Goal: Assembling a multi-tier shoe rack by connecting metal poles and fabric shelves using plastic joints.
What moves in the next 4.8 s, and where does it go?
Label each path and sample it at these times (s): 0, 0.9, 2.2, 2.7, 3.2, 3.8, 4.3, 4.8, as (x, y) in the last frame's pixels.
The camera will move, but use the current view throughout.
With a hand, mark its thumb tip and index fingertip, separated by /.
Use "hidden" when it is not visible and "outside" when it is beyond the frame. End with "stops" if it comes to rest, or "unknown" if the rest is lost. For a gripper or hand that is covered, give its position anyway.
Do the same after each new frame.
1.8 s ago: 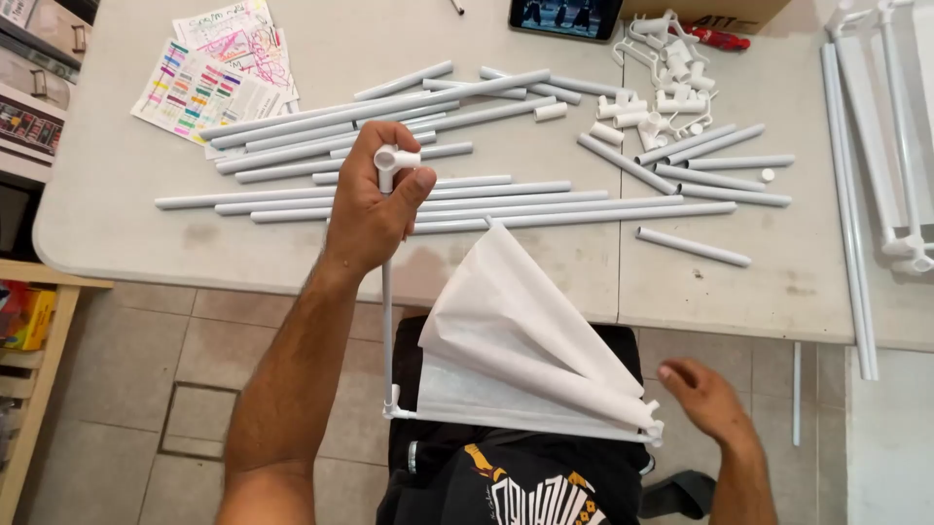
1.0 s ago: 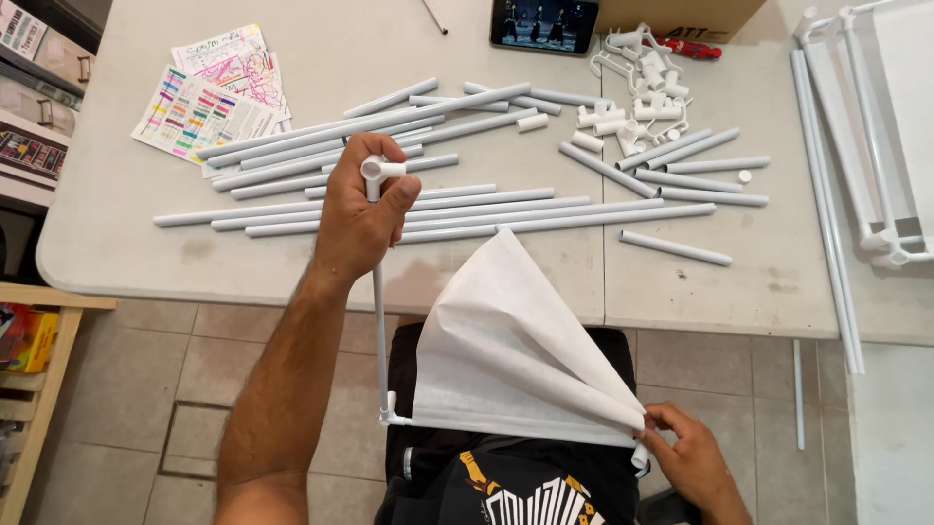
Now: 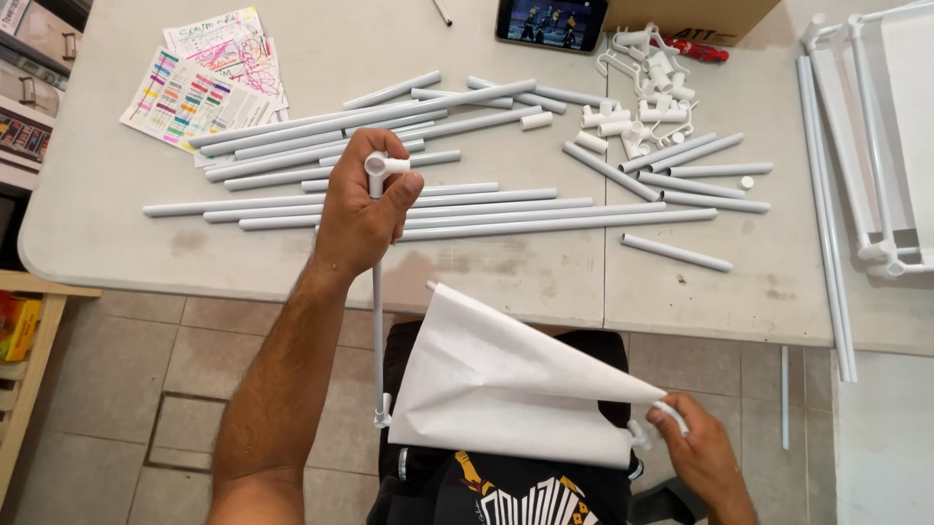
white fabric shelf with rods and corner joints: (518, 382) (537, 326) (543, 321) (547, 331) stops
left hand: (419, 173)/(402, 164) (412, 182)/(392, 166) (404, 185)/(383, 173) (403, 189)/(375, 182) (409, 196)/(378, 193) (421, 198)/(388, 166) (434, 191)/(391, 193) (435, 201)/(394, 198)
right hand: (654, 410)/(651, 411) (767, 298)/(775, 255) (767, 270)/(778, 255) (777, 285)/(788, 278) (773, 287)/(782, 284) (766, 283)/(773, 275) stops

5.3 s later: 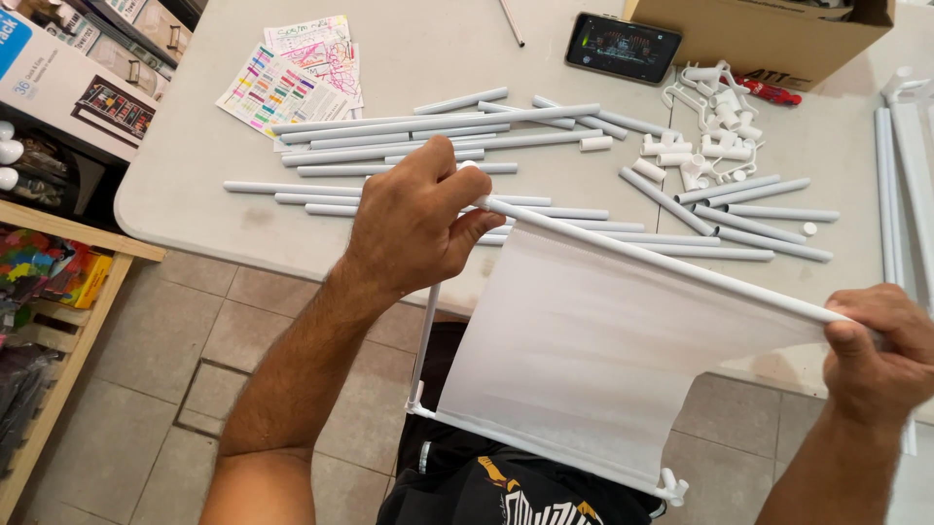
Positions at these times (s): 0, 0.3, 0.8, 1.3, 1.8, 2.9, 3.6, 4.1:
white fabric shelf with rods and corner joints: (594, 347) (596, 344) (591, 339) (595, 344) (592, 342) (599, 335) (573, 224) (592, 289)
left hand: (502, 211)/(469, 203) (495, 205)/(464, 201) (488, 203)/(476, 184) (489, 206)/(496, 188) (482, 205)/(488, 184) (516, 211)/(495, 204) (323, 150)/(327, 182) (409, 364)/(418, 360)
right hand: (833, 320)/(837, 315) (837, 312)/(849, 307) (819, 298)/(837, 295) (827, 302)/(845, 301) (833, 315)/(856, 313) outside (846, 366)/(780, 321) (723, 334)/(711, 330)

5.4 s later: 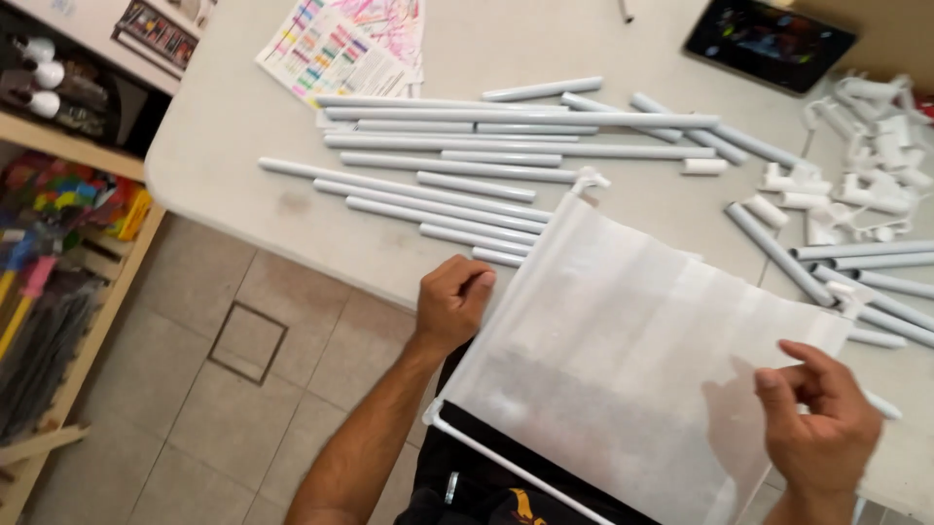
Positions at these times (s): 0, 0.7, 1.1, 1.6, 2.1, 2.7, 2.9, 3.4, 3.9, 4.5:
short gray metal tube: (543, 89) (543, 89) (543, 89) (543, 89) (543, 89) outside outside (516, 127) stops
white plastic T-joint connector: (868, 87) (868, 87) (868, 87) (868, 87) (868, 87) (868, 87) (868, 87) (902, 95) outside outside
left hand: (487, 273)/(493, 281) (485, 230)/(473, 216) (485, 183)/(475, 191) (478, 179)/(473, 184) (486, 78)/(484, 60) outside (544, 16)/(542, 1) (480, 136)/(486, 119) unknown
right hand: (768, 365)/(788, 345) (716, 393)/(724, 381) (699, 399)/(705, 389) (706, 396)/(701, 392) (889, 431)/(865, 432) (932, 295)/outside (913, 115)/(930, 120) (908, 125)/(911, 110) outside (904, 520)/(907, 511)

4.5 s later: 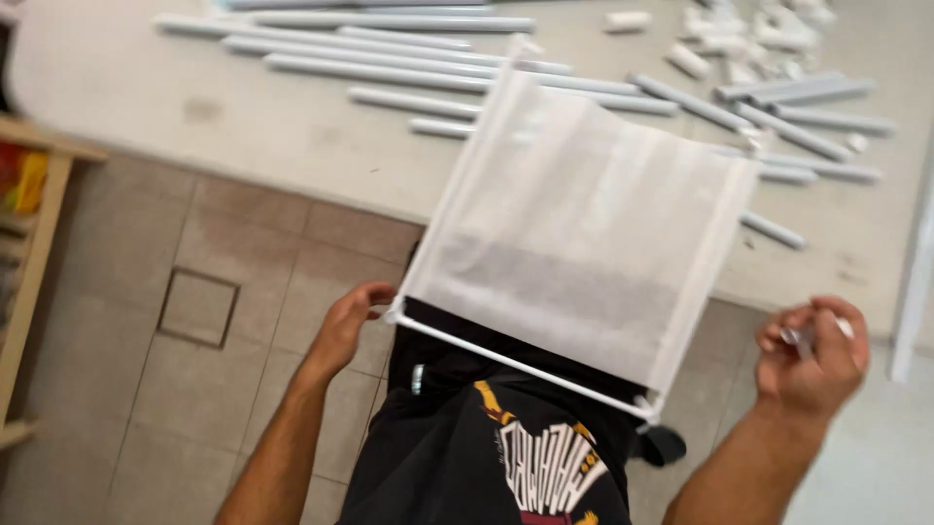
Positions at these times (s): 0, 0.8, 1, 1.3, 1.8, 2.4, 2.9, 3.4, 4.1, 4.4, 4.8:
white fabric shelf with rods and corner joints: (576, 233) (576, 233) (584, 230) (573, 234) (607, 241) (626, 232) (605, 237) (598, 240) stops
white plastic T-joint connector: (810, 334) (723, 274) (725, 275) (579, 263) hidden hidden hidden (888, 222) (848, 239) (860, 235) (853, 230)
left hand: (364, 293)/(392, 288) (344, 304)/(382, 295) (384, 305)/(399, 292) (403, 305)/(405, 297) (414, 315)/(416, 310) (431, 293)/(439, 303) (418, 303)/(429, 315) (401, 289)/(404, 282) (414, 52)/(404, 10) outside/(412, 1) outside
right hand: (816, 309)/(819, 301) (712, 247)/(718, 247) (709, 253)/(714, 253) (549, 262)/(549, 253) (483, 225)/(464, 217) (496, 209)/(492, 211) (487, 220)/(478, 215) (915, 213)/(885, 201) (830, 228)/(854, 256) (836, 225)/(877, 231) (827, 229)/(870, 226)

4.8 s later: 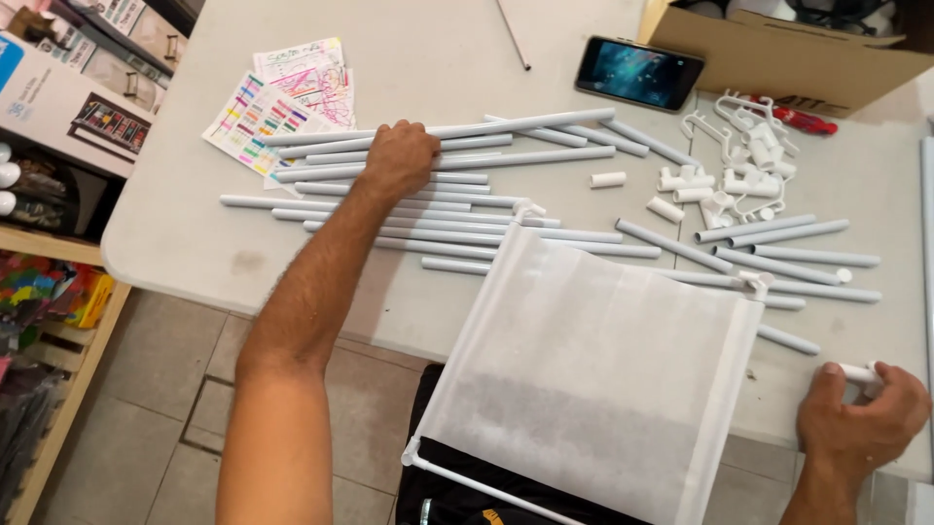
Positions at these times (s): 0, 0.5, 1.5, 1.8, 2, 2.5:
white plastic T-joint connector: (858, 375) (861, 377) (877, 387) stops
thin white rod: (391, 160) (380, 167) (347, 259) (482, 368) (544, 390) (660, 447)
left hand: (417, 157)/(433, 162) (425, 172)/(427, 165) (460, 247)/(472, 232) (571, 404)/(572, 406) (553, 400)/(538, 392) (542, 414)/(508, 405)
right hand: (833, 368)/(877, 369) (834, 372)/(880, 369) (883, 390)/outside (576, 431)/(596, 401) (611, 421)/(625, 423) (636, 442)/(654, 444)

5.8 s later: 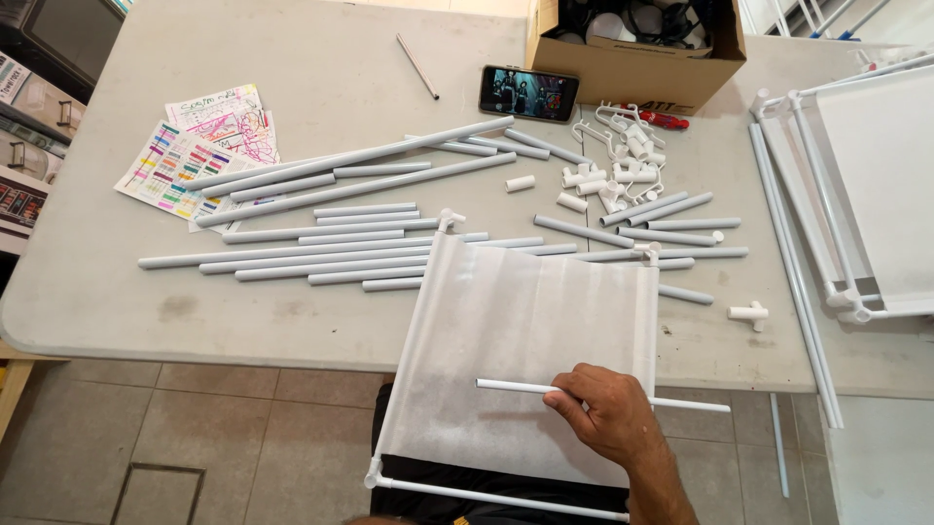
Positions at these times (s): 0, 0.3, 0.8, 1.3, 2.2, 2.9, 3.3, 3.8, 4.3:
white fabric shelf with rods and corner joints: (525, 362) (525, 362) (525, 362) (525, 362) (525, 362) (516, 362) (521, 366) (538, 374) (537, 379)
thin white rod: (603, 395) (602, 395) (602, 396) (601, 396) (601, 399) (620, 310) (625, 295) (631, 279) (613, 285)
right hand: (548, 392)/(557, 398) (547, 392)/(556, 400) (546, 392)/(555, 400) (546, 393)/(556, 401) (544, 395)/(554, 401) (560, 287)/(564, 285) (570, 269)/(572, 266) (565, 254)/(567, 247) (552, 262)/(551, 258)

